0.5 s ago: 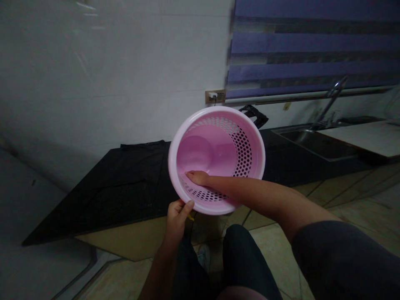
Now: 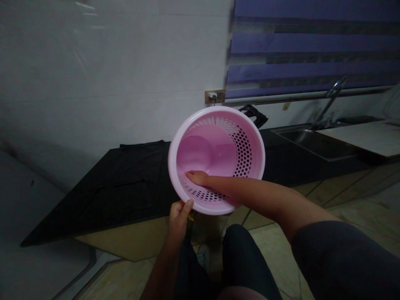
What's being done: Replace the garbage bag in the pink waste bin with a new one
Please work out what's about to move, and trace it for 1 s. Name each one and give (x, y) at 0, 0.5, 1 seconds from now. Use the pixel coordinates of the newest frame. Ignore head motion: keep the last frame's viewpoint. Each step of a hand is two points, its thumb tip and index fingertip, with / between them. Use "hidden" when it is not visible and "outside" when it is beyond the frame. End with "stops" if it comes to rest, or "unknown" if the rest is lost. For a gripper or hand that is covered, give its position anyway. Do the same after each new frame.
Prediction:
left hand: (192, 199)/(192, 206) (190, 198)/(191, 202) (188, 195)/(190, 197)

